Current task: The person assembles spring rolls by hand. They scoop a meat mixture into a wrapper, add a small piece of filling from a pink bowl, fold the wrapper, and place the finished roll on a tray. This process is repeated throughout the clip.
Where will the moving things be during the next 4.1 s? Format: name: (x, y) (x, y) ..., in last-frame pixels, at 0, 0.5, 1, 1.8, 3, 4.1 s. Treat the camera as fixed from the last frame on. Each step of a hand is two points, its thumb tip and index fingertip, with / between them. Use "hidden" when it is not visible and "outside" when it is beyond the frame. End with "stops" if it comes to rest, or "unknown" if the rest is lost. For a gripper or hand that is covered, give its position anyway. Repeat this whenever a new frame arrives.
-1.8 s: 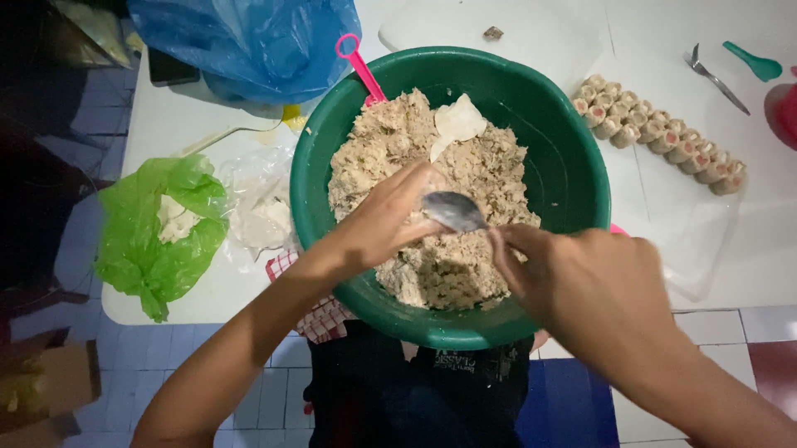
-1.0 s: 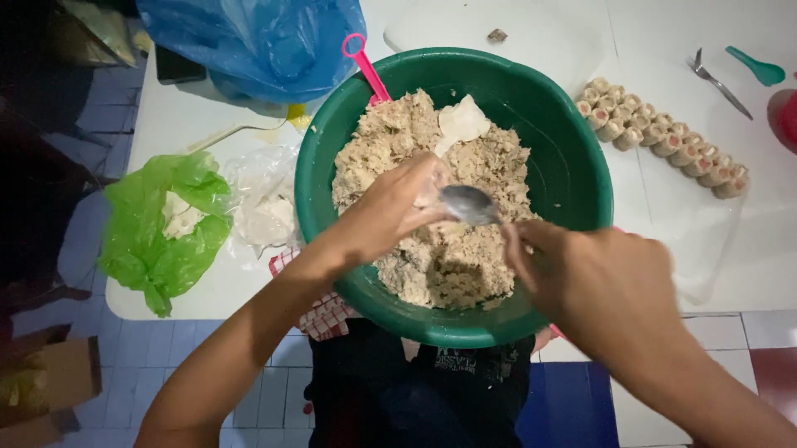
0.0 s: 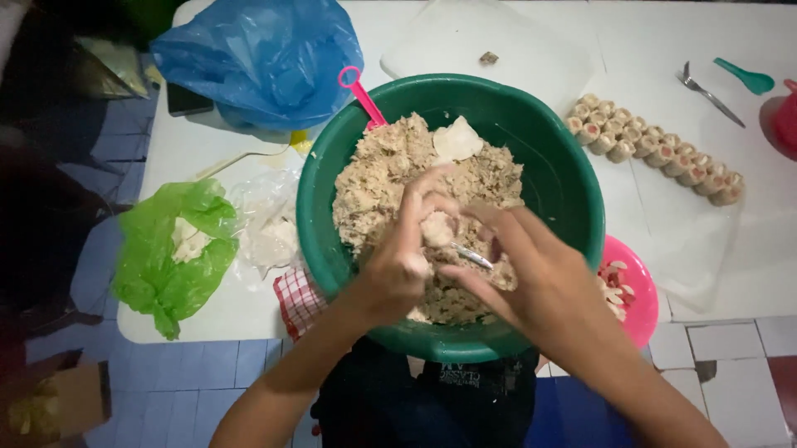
filled dumpling roll: (437, 230) (416, 269) (458, 289) (412, 298) (418, 299) (445, 260)
left hand: (424, 252)/(450, 171) (336, 204)/(448, 176) (472, 333)/(466, 289) (453, 329)/(430, 310) (461, 326)/(445, 307) (483, 280)/(466, 269)
right hand: (447, 279)/(460, 212) (414, 295)/(411, 249) (472, 316)/(477, 264) (620, 267)/(616, 255) (619, 261)/(618, 256) (653, 246)/(660, 233)

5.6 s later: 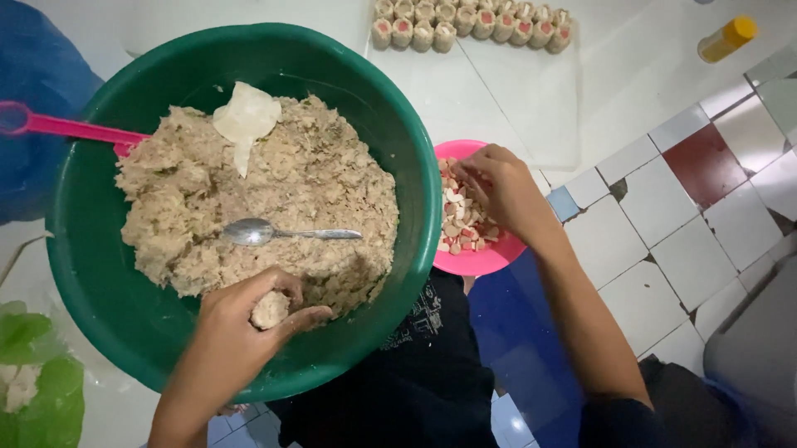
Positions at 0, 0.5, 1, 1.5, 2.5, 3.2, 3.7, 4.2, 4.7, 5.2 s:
filled dumpling roll: (269, 310) (266, 310) (319, 280) (311, 300) (255, 329) (231, 305) (214, 300) (168, 307) (171, 344) (464, 81)
small sausage slice: hidden hidden (375, 287) (272, 320) hidden hidden hidden hidden hidden hidden
left hand: (325, 317)/(300, 307) (321, 320)/(292, 310) (356, 301)/(336, 254) (323, 307)/(307, 316) (280, 329)/(264, 336) (279, 314)/(249, 306) (257, 289)/(221, 311) outside/(157, 202) outside/(156, 229) (144, 281)/(204, 259)
right hand: (461, 178)/(458, 169) (445, 165)/(435, 163) (395, 306)/(391, 283) (313, 344)/(274, 330) (276, 407)/(262, 346) (227, 383)/(214, 319) (235, 348)/(210, 307) (217, 322)/(179, 262) (215, 347)/(164, 314) (453, 87)/(458, 70)

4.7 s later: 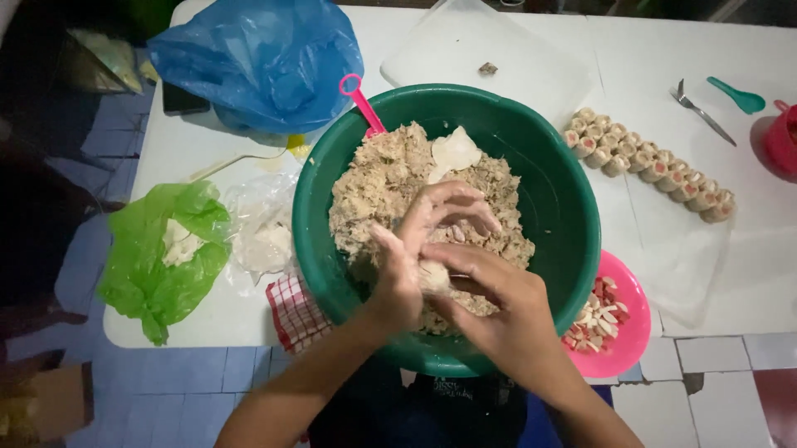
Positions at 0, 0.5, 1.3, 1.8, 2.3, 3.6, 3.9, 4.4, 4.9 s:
filled dumpling roll: (431, 276) (649, 210) (645, 179) (633, 175) stops
stack of dough wrappers: (455, 152) (455, 152) (455, 152) (455, 152) (449, 156) (427, 135) (433, 159) (437, 156) (432, 135)
left hand: (376, 235)/(479, 201) (377, 227)/(388, 234) (371, 215)/(377, 243) (373, 224)/(380, 247) (421, 231)/(405, 241) (432, 146)/(428, 150) (441, 133)/(448, 129) (444, 133)/(444, 129) (425, 111)/(425, 94)
right hand: (430, 296)/(426, 255) (642, 209)/(650, 198) (643, 182)/(640, 169) (632, 188)/(646, 161) (468, 152)/(451, 143) (465, 131)/(454, 108) (453, 142)/(451, 130) (448, 130)/(438, 117) (454, 145)/(446, 136)

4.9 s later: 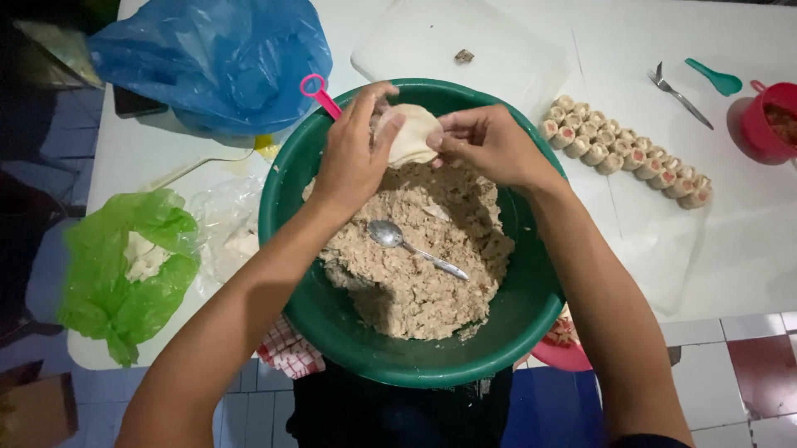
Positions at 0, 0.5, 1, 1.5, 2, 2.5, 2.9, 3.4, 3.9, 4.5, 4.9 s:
metal spoon: (415, 250) (415, 250) (415, 250) (415, 250) (415, 250) (415, 250) (415, 250) (409, 249) (401, 224) (437, 243) (456, 237)
stack of dough wrappers: (408, 134) (422, 128) (422, 133) (423, 129) (413, 141) (420, 111) (442, 131) (434, 149) stops
single round dough wrapper: hidden hidden hidden hidden hidden (379, 98) (385, 127) (394, 158) (344, 165) (346, 162) (357, 175)
left hand: (399, 113)/(397, 94) (417, 138)/(417, 131) (426, 138)/(423, 127) (419, 134)/(423, 128) (413, 129)/(418, 129) (359, 99)/(366, 96) (383, 109)/(399, 116) (388, 157)/(403, 147) (334, 154)/(345, 146) (338, 149)/(340, 133) (351, 170)/(359, 153)
right hand: (431, 148)/(423, 137) (430, 134)/(423, 131) (434, 136)/(430, 124) (423, 153)/(416, 115) (430, 140)/(430, 103) (460, 121)/(457, 90) (455, 120)/(453, 99) (434, 267)/(437, 262) (416, 221)/(428, 232) (451, 252)/(428, 239) (465, 244)/(473, 271)

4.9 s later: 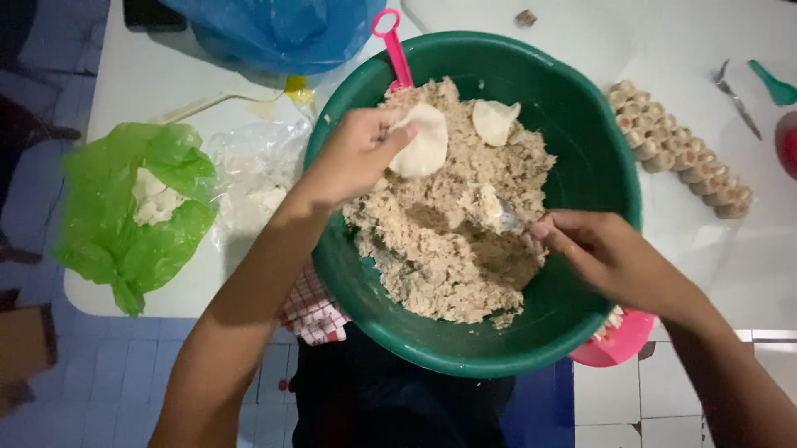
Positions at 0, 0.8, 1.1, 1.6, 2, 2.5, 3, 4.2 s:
metal spoon: (521, 224) (552, 252) (511, 279) (569, 240) (578, 265) (520, 231) (438, 207) (478, 232)
single round dough wrapper: (420, 141) (430, 228) (439, 248) (462, 234) (504, 328) (377, 209) (385, 188) (393, 225)
left hand: (417, 134)/(423, 115) (421, 222)/(420, 225) (442, 226)/(478, 222) (452, 243)/(430, 223) (556, 358)/(539, 255) (432, 220)/(397, 201) (420, 211)/(409, 173) (431, 250)/(401, 236)
right hand: (537, 235)/(536, 264) (572, 261)/(565, 294) (525, 298)/(514, 306) (514, 276)/(551, 286) (506, 314)/(520, 293) (527, 232)/(528, 264) (460, 216)/(459, 227) (510, 242)/(511, 244)

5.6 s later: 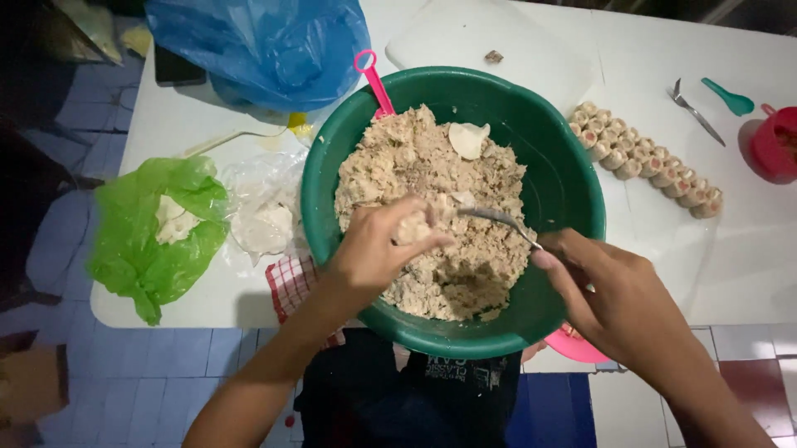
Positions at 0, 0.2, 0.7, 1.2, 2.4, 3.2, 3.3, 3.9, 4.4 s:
metal spoon: (504, 220) (506, 268) (518, 267) (490, 256) (463, 208) (468, 264) (464, 257) (491, 247) (464, 254)
single round dough wrapper: (413, 229) (433, 251) (428, 252) (433, 241) (370, 215) (418, 260) (418, 248) (426, 230) (413, 241)
left hand: (445, 243)/(437, 233) (462, 278)/(455, 256) (454, 283)/(437, 261) (463, 269)/(456, 224) (398, 234)/(389, 212) (448, 249)/(443, 254) (452, 268)/(448, 226) (440, 246)/(454, 203) (443, 252)/(450, 231)
right hand: (538, 267)/(541, 264) (536, 281)/(551, 293) (546, 306)/(550, 292) (505, 284)/(529, 290) (480, 236)/(470, 222) (490, 290)/(492, 281) (484, 277)/(498, 280) (516, 272)/(539, 286) (484, 270)/(501, 283)

